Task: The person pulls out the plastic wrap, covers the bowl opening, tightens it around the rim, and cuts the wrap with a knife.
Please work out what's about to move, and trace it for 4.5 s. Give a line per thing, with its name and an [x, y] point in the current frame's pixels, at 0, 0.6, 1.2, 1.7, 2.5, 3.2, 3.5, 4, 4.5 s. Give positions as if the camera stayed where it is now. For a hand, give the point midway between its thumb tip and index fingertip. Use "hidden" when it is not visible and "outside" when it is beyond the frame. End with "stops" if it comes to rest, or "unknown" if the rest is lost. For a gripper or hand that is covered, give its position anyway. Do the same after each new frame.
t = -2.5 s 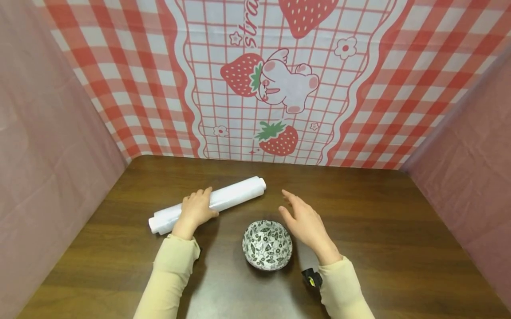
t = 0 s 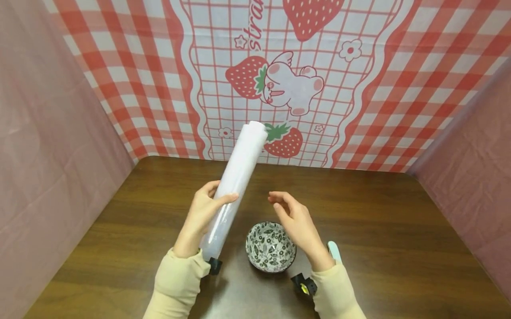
white roll of plastic wrap: [233, 190] [247, 184] [244, 185] [243, 192] [246, 196] [246, 198] [249, 200] stops
left hand: [237, 188] [251, 185] [244, 187] [256, 188] [256, 192] [256, 194] [259, 196] stops
right hand: [276, 199] [263, 197] [265, 198] [267, 204] [271, 205] [270, 203] [271, 204] [276, 202] [279, 195]

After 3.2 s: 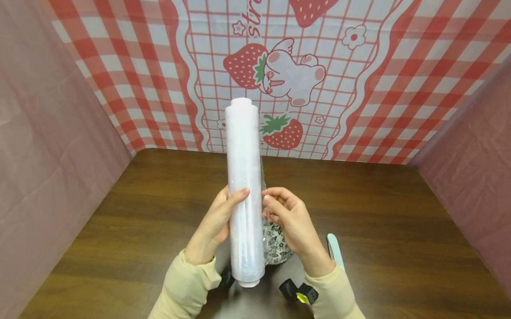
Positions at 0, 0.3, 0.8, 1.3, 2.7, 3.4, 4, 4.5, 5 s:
white roll of plastic wrap: [245, 191] [248, 193] [247, 193] [249, 194] [255, 198] stops
left hand: [256, 187] [258, 189] [257, 188] [260, 188] [266, 191] [265, 191] [267, 192] [264, 192] [262, 191]
right hand: [270, 196] [271, 197] [275, 195] [279, 188] [281, 155] [283, 154] stops

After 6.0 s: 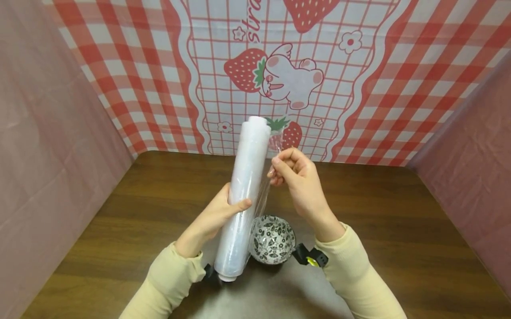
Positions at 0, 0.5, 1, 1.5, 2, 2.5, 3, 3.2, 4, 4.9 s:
left hand: [254, 191] [245, 193] [245, 191] [245, 188] [252, 189] [248, 195] [249, 199] [249, 200] [263, 200] [249, 209]
right hand: [278, 162] [276, 165] [279, 168] [282, 175] [285, 179] [285, 189] [286, 195] [285, 196] [293, 197] [293, 192]

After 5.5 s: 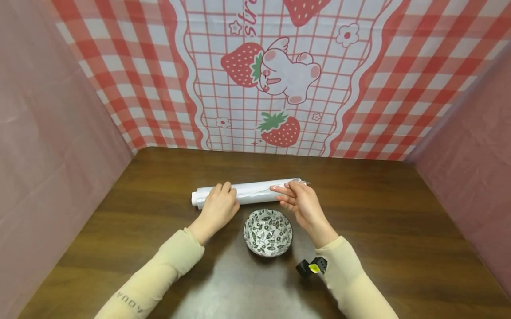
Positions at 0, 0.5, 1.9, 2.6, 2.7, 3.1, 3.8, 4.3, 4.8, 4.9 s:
white roll of plastic wrap: [249, 193] [250, 193] [251, 197] [252, 203] [253, 204] [253, 205] [253, 207] [254, 213] stops
left hand: [239, 198] [235, 197] [233, 161] [234, 152] [234, 150] [234, 143] [232, 137] [234, 147] [234, 196] [234, 204]
right hand: [291, 183] [292, 182] [301, 167] [304, 160] [304, 159] [304, 153] [305, 148] [313, 153] [323, 191] [325, 200]

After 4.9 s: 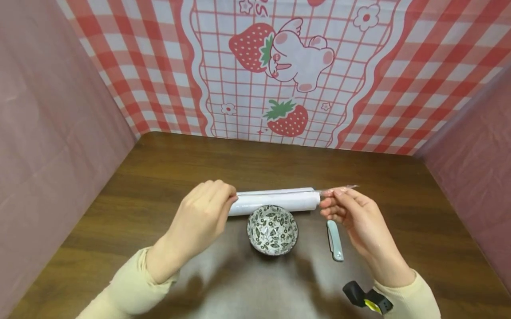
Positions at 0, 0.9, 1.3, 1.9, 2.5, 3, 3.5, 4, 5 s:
left hand: [240, 195] [245, 264] [244, 276] [248, 283] [243, 277] [241, 251] [247, 242] stops
right hand: [333, 193] [339, 258] [337, 269] [330, 273] [321, 272] [312, 251] [303, 235] [301, 233] [302, 231]

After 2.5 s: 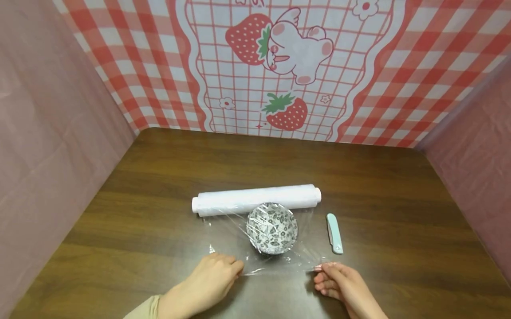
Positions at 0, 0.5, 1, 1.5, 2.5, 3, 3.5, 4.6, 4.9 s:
left hand: [242, 271] [240, 245] [246, 236] [249, 238] [247, 239] [247, 237] [252, 240] [261, 194] [261, 196]
right hand: [321, 265] [312, 244] [302, 229] [300, 226] [301, 225] [303, 225] [295, 233] [289, 234] [291, 235]

